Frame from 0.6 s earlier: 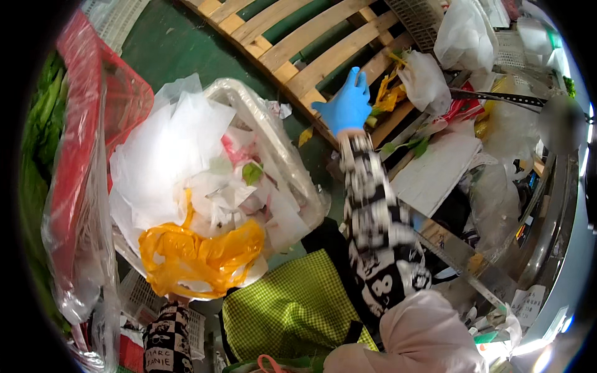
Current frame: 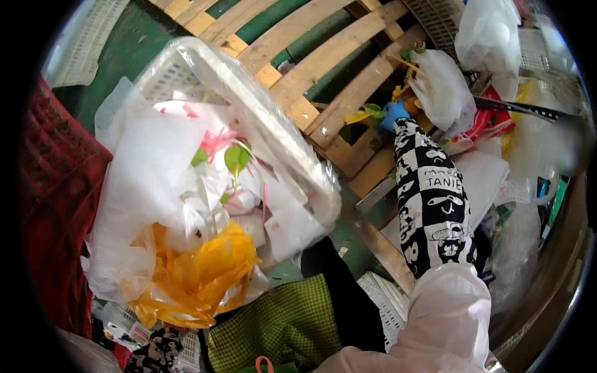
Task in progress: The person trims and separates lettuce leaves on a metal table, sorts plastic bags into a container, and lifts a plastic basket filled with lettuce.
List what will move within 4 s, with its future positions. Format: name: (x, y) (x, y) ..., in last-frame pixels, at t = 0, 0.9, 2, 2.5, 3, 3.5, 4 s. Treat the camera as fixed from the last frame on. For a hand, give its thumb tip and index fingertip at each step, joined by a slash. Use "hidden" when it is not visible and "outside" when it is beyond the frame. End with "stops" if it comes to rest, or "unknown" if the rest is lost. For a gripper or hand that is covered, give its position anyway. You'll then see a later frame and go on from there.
white plastic basket of waste bags: (215, 182) (237, 130) stops
bunch of orange plastic strips and vegetable stalks: (387, 103) outside (290, 184) (288, 197) (305, 228) stops
white plastic sheet: (442, 90) (442, 90) (442, 90) (442, 90) (442, 90) (277, 211) (196, 297)
left hand: (194, 304)/(184, 292) outside/(178, 369) unknown
right hand: (379, 128)/(387, 110) outside (263, 184)/(260, 180) (252, 208)/(264, 188) (412, 195)/(442, 187) (255, 264)/(256, 259) outside/(232, 367)

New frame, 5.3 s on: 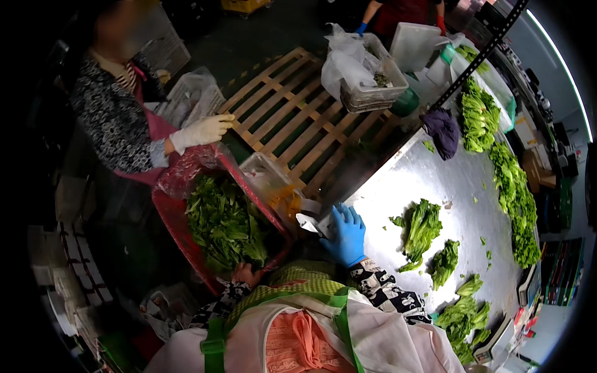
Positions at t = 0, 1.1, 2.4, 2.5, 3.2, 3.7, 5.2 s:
red plastic basket of lettuce: (222, 219) (222, 215) (224, 222) (229, 219) (239, 220) (235, 226) (252, 235)
left hand: (259, 273)/(249, 268) (251, 269)/(245, 274) (213, 280)/(210, 287) (215, 279)/(210, 284) (208, 259)/(195, 260) (182, 268)/(202, 268) unknown
right hand: (324, 237)/(336, 208) (323, 234)/(334, 206) (327, 233)/(338, 206) (330, 233)/(340, 206) (338, 237)/(346, 208) (291, 251)/(291, 233) (311, 209)/(314, 210)

